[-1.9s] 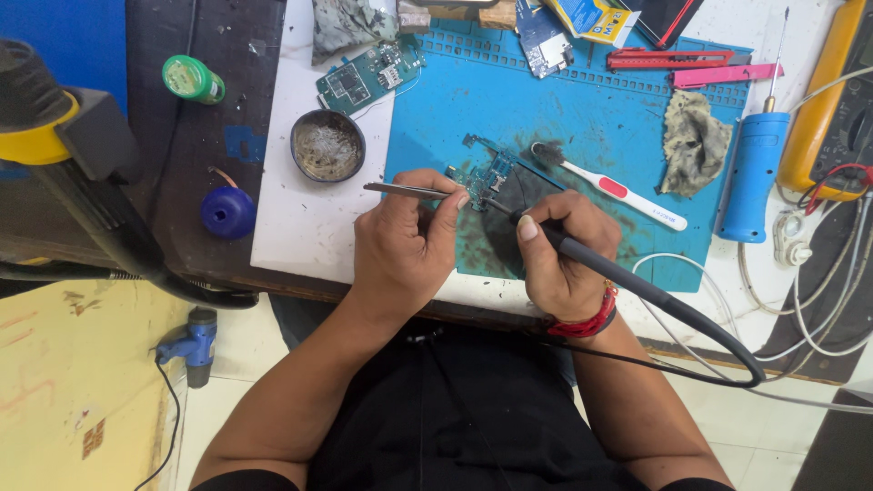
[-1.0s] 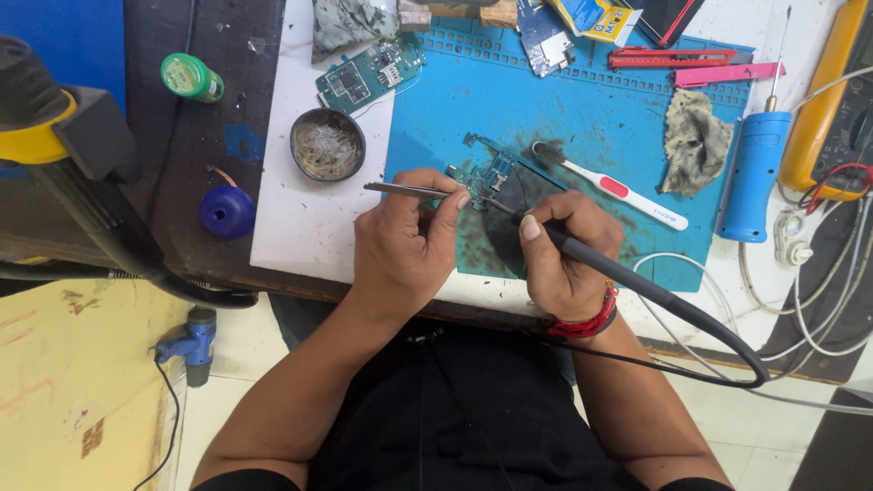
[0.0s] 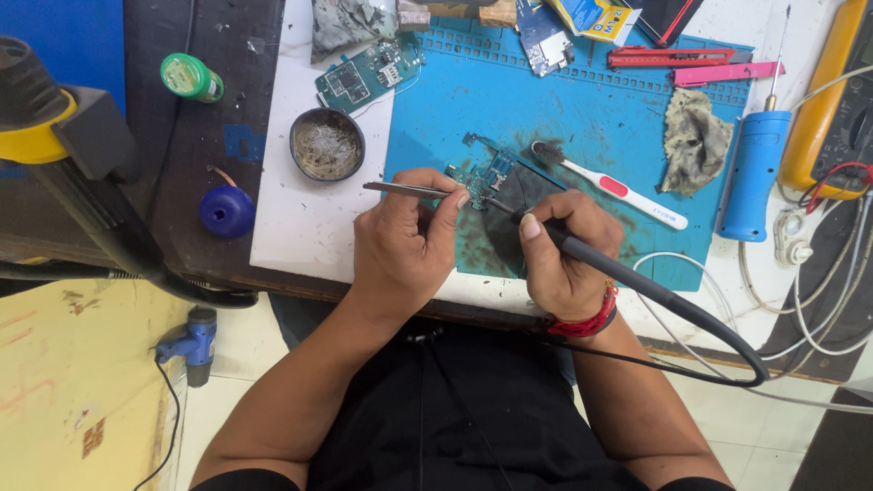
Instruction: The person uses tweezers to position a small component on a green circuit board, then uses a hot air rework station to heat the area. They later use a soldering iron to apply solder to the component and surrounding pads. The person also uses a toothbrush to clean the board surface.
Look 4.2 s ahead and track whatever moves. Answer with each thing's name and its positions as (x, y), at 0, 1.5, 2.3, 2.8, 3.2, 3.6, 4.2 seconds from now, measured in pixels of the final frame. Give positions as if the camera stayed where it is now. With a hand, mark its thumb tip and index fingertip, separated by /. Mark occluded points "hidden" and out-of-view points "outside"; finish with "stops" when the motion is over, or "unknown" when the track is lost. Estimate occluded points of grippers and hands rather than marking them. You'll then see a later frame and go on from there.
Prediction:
metal tweezers: (411, 190) (410, 190) (438, 175) (433, 218) (406, 215) (394, 263) (374, 255)
black soldering iron: (591, 255) (588, 255) (557, 258) (535, 270) (516, 277) (522, 262) (533, 254)
green circuit board with a long thin arm: (488, 179) (488, 179) (488, 179) (475, 203) (473, 209) (483, 215) (495, 211)
left hand: (463, 192)/(447, 186) (462, 193)/(447, 187) (453, 207)/(444, 194) (451, 240)/(450, 240) (433, 244)/(435, 227) (431, 257)/(425, 239) (431, 242)/(417, 216)
right hand: (532, 215)/(537, 224) (529, 217)/(535, 225) (528, 203)/(554, 170) (509, 224)/(525, 194) (489, 255)/(499, 207) (467, 251)/(530, 195) (502, 238)/(532, 189)

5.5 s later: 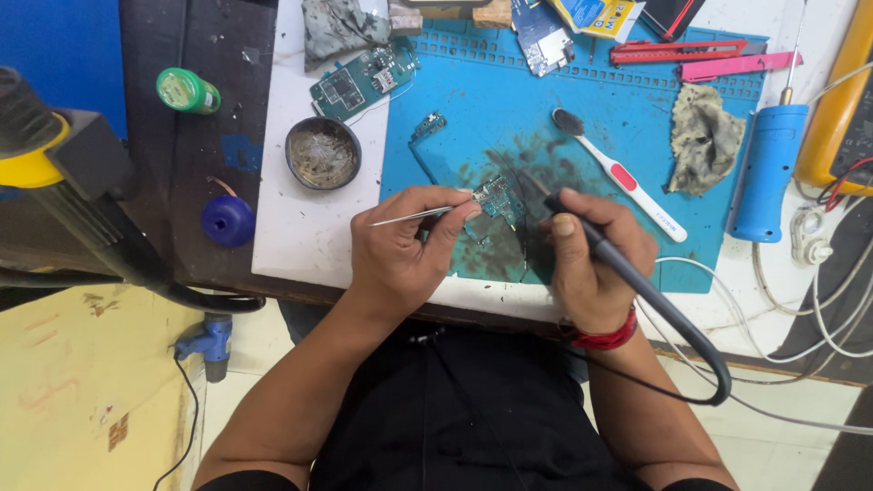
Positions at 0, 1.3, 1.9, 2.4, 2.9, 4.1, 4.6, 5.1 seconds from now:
black soldering iron: (617, 261) (598, 266) (596, 266) (596, 266) (595, 266) (590, 268) stops
right hand: (564, 211)/(569, 197) (544, 210)/(546, 216) (543, 210)/(546, 216) (543, 211)/(544, 216) stops

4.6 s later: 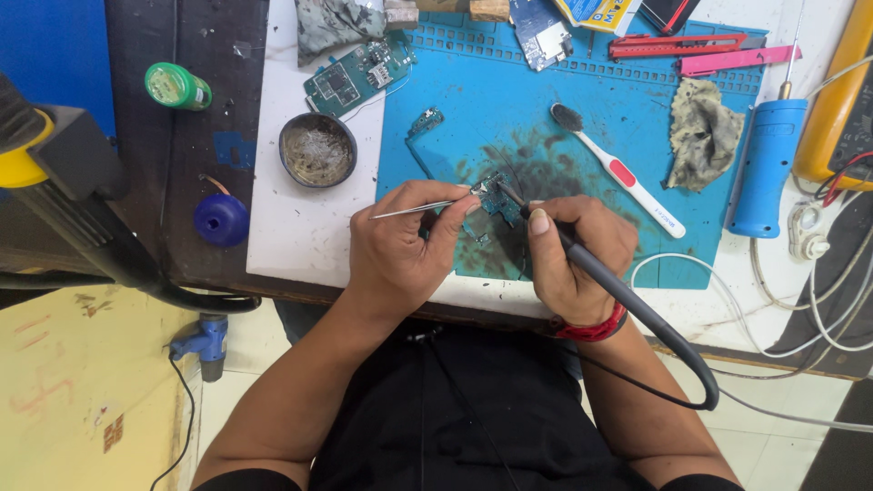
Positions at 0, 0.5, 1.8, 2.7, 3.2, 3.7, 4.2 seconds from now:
metal tweezers: (423, 207) (422, 207) (408, 204) (386, 211) (398, 214) (401, 209) (395, 206)
black soldering iron: (589, 263) (589, 264) (602, 277) (525, 272) (583, 263) (610, 253) (587, 256)
green circuit board with a long thin arm: (495, 198) (495, 198) (495, 198) (473, 216) (483, 207) stops
left hand: (472, 201)/(461, 194) (472, 202)/(460, 195) (461, 194)/(445, 182) (449, 200)/(437, 190) (456, 201)/(441, 192) (459, 197)/(448, 193) (453, 193)/(439, 190)
right hand: (541, 209)/(543, 212) (538, 208)/(541, 211) (557, 212)/(559, 207) (489, 254)/(489, 186) (540, 212)/(556, 180) (555, 209)/(555, 202) (534, 218)/(538, 211)

